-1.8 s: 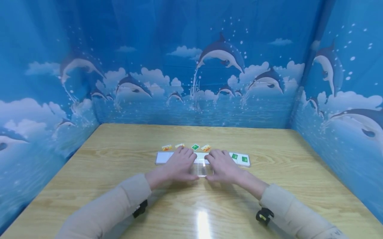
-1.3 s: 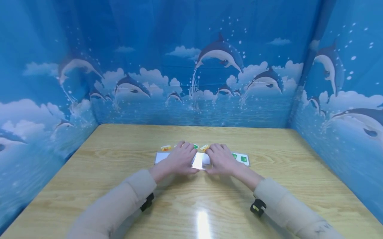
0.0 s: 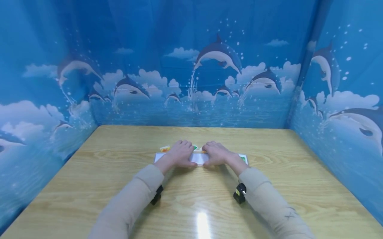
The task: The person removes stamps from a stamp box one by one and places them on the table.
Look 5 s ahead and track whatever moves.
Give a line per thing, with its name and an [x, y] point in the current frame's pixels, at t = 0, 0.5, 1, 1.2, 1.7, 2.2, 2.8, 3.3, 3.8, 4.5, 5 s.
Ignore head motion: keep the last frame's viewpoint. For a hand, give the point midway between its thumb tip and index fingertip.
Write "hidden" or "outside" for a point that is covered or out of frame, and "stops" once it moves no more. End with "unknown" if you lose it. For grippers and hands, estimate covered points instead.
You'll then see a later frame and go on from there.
left hand: [194, 157] [195, 158] [196, 159] [196, 159] [195, 159] [195, 161] [195, 161] [197, 156] [208, 154] [225, 157] [230, 159]
right hand: [202, 158] [203, 160] [203, 160] [202, 160] [202, 160] [202, 160] [202, 161] [206, 158] [222, 151] [236, 158] [239, 161]

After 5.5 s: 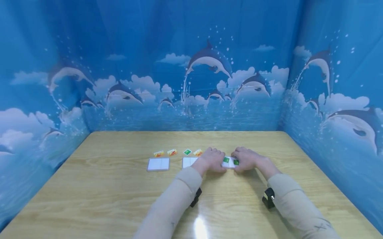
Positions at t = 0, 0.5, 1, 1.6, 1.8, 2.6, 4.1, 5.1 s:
clear plastic box lid: [230, 162] [230, 162] [231, 161] [231, 162] [231, 161] [231, 160] [241, 151] [252, 155]
right hand: [232, 163] [232, 164] [233, 164] [232, 163] [232, 163] [232, 162] [242, 151] [254, 154]

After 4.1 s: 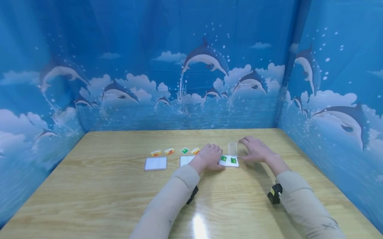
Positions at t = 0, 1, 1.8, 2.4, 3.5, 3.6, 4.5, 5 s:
clear plastic box lid: [238, 149] [250, 153] [255, 158] [256, 160] hidden hidden hidden hidden
right hand: [239, 150] [252, 152] [249, 157] [241, 149] [234, 155] [234, 156] stops

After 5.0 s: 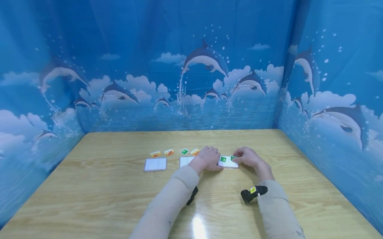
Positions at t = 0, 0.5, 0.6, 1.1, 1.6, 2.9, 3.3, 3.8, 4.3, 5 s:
green postage stamp: [233, 158] [233, 158] [233, 158] [233, 158] [230, 153] [224, 153] stops
right hand: [232, 158] [234, 157] [234, 157] [235, 157] [234, 153] [227, 150] [225, 154] [223, 159] [223, 158] [226, 157]

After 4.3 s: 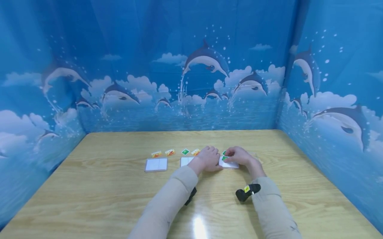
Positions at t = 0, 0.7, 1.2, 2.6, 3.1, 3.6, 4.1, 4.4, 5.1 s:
green postage stamp: [224, 158] [225, 158] [227, 147] [219, 150] stops
left hand: [220, 162] [221, 163] [220, 163] [220, 163] [220, 161] [223, 151] [236, 156] [239, 158] [242, 159]
right hand: [224, 159] [227, 157] [229, 149] [222, 150] [224, 147] [236, 145] [247, 154] [249, 157] [249, 158]

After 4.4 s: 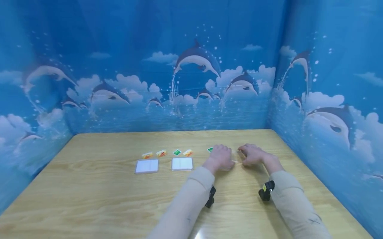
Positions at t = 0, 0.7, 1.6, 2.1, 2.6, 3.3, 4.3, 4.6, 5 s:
clear plastic box lid: [244, 158] [242, 158] [234, 156] [226, 155] [220, 156] [219, 159] stops
left hand: [231, 158] [234, 159] [232, 157] [228, 156] [223, 154] [217, 157] [215, 162] stops
right hand: [241, 156] [241, 158] [237, 157] [236, 155] [232, 153] [225, 157] [222, 162] stops

